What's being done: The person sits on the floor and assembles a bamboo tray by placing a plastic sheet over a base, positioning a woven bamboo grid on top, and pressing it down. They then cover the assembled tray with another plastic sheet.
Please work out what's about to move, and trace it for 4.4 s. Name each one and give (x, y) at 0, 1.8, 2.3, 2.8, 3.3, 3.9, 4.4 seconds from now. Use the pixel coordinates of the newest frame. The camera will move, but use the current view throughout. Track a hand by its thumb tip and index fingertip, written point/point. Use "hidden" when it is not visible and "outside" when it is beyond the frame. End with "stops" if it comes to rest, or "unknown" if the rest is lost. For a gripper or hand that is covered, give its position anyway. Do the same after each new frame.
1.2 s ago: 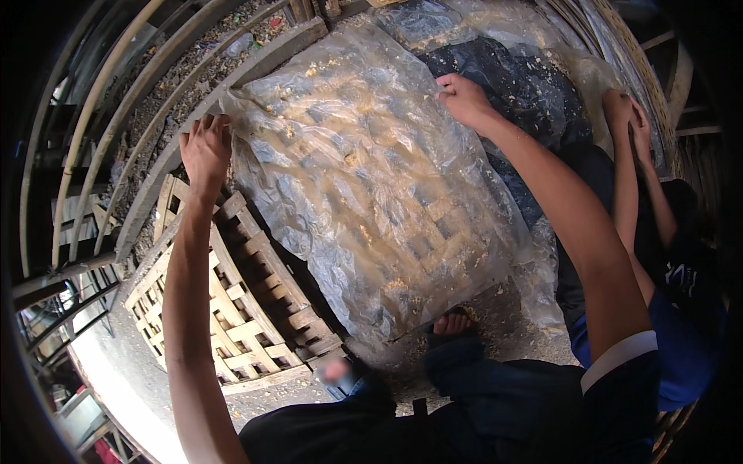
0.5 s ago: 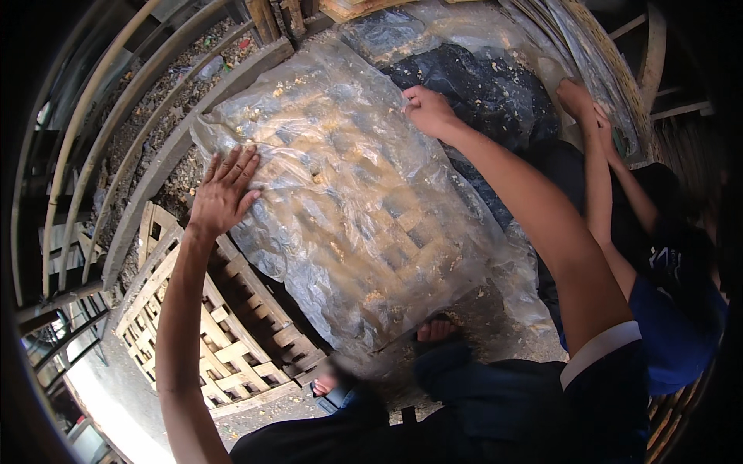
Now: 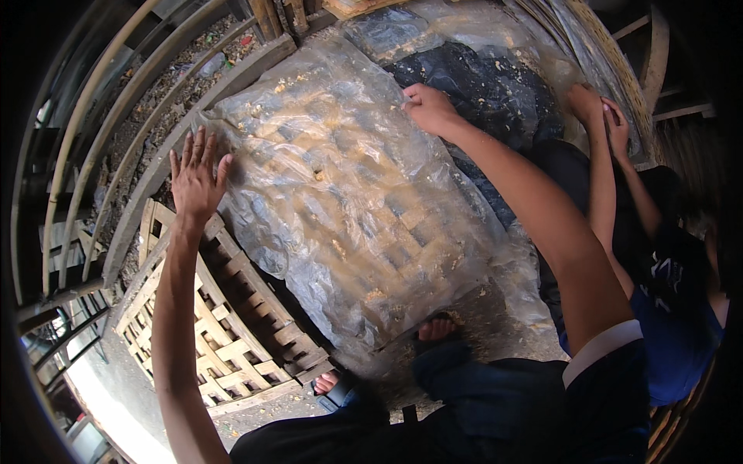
left hand: (230, 157)/(213, 132) (271, 170)/(249, 139) (278, 171)/(249, 137) (280, 170)/(252, 135) (280, 170)/(252, 135) (271, 161)/(250, 126) (246, 131)/(227, 109)
right hand: (403, 105)/(406, 96) (367, 95)/(370, 64) (280, 135)/(274, 105) (359, 48)/(375, 25) (323, 84)/(327, 56) (374, 62)/(380, 49) (381, 66)/(379, 58)

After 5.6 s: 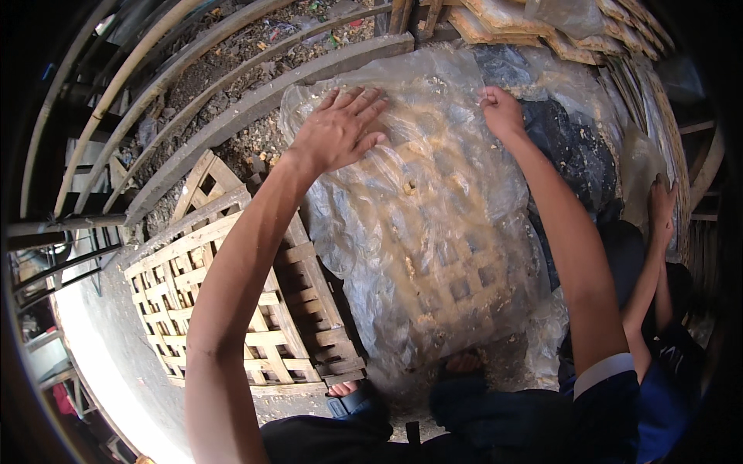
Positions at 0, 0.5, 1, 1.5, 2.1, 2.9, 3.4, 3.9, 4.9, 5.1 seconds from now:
left hand: (379, 132)/(376, 95) (296, 133)/(278, 105) (355, 151)/(350, 115) (326, 201)/(335, 161) (369, 318)/(385, 292) (358, 318)/(382, 292) (359, 318)/(383, 291) (360, 321)/(382, 293) (359, 313)/(384, 292) (355, 313)/(380, 294)
right hand: (481, 100)/(477, 92) (478, 100)/(475, 94) (485, 98)/(486, 86) (487, 125)/(493, 101) (411, 262)/(401, 242) (407, 257)/(408, 254) (439, 253)/(439, 250) (416, 257)/(406, 247) (484, 151)/(488, 139) (542, 128)/(542, 108)

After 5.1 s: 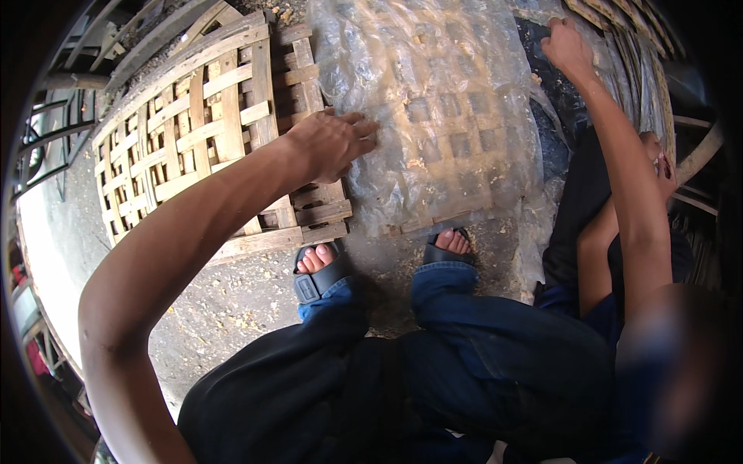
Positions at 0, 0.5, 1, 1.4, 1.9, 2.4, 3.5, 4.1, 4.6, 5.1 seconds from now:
right hand: (547, 38)/(549, 24) (418, 103)/(406, 91) (410, 96)/(404, 91) (469, 59)/(469, 55) (543, 63)/(541, 52) (395, 170)/(390, 149) (393, 170)/(389, 166) stops

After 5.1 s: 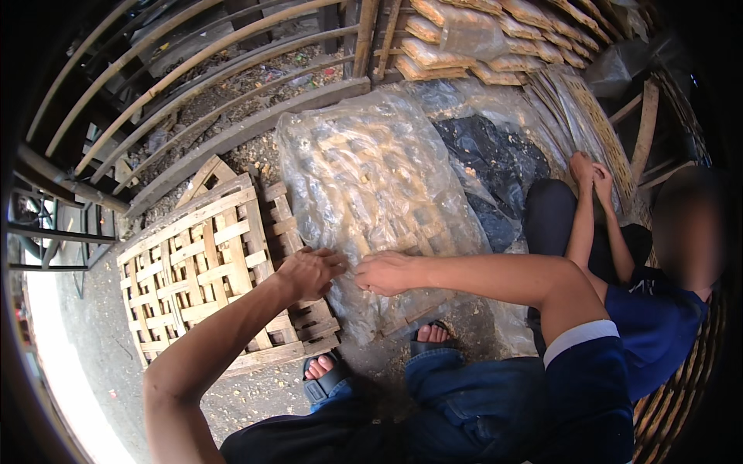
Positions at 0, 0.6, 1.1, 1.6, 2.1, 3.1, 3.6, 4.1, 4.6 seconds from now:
right hand: (369, 287)/(369, 287) (375, 286)/(369, 287) (381, 288)/(369, 287) (380, 286)/(368, 287) (379, 286)/(368, 286) (385, 257)/(380, 255) (389, 270)/(390, 261) (392, 286)/(380, 281) (399, 282)/(391, 278)

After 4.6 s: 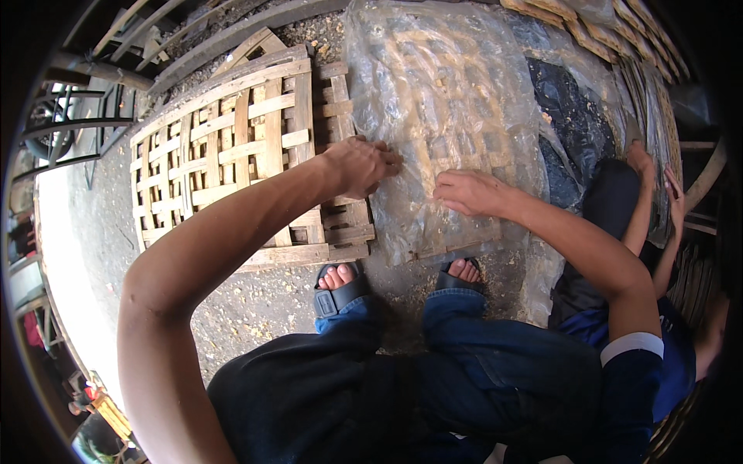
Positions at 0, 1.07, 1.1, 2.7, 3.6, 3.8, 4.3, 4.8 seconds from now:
woven bamboo grid: (221, 162) (221, 162) (221, 162) (221, 180) (236, 107) (267, 55) (510, 45) (617, 118)
left hand: (376, 184)/(399, 167) (369, 183)/(394, 170) (367, 183)/(392, 171) (279, 81)/(287, 50) outside unknown
right hand: (448, 204)/(441, 197) (559, 112)/(557, 97) (551, 120)/(547, 104) (491, 125)/(476, 94) (445, 124)/(443, 117) (436, 93)/(406, 140) (488, 120)/(458, 147) (533, 110)/(525, 119)

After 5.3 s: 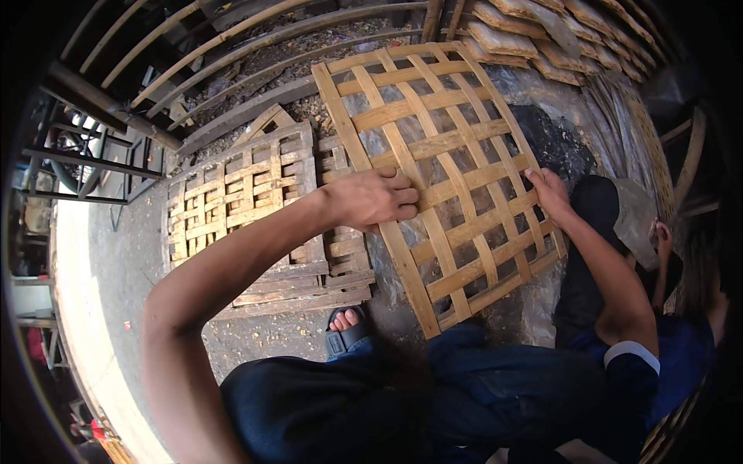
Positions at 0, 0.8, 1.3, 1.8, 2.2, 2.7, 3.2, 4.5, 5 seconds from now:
translucent plastic sheet: (447, 197) (447, 197) (447, 197) (447, 197) (447, 197) (447, 197) (447, 197) (447, 197) (487, 167)
woven bamboo grid: (447, 174) (448, 162) (544, 126) (518, 114) (520, 131) (503, 146) (432, 131) (270, 185) (230, 213)
left hand: (381, 229)/(404, 212) (376, 178)/(386, 165) (566, 38)/outside (409, 129)/(418, 68) (410, 137)/(397, 78) (422, 106)/(420, 90) (346, 67)/(360, 85) (283, 104)/(314, 115) (246, 107)/(273, 131)
right hand: (528, 169)/(531, 180) (521, 169)/(519, 177) (491, 173)/(481, 188) (453, 188)/(436, 216) (439, 183)/(424, 204) (467, 181)/(453, 192) (517, 146)/(517, 145) (337, 228)/(271, 183) (494, 126)/(522, 111)

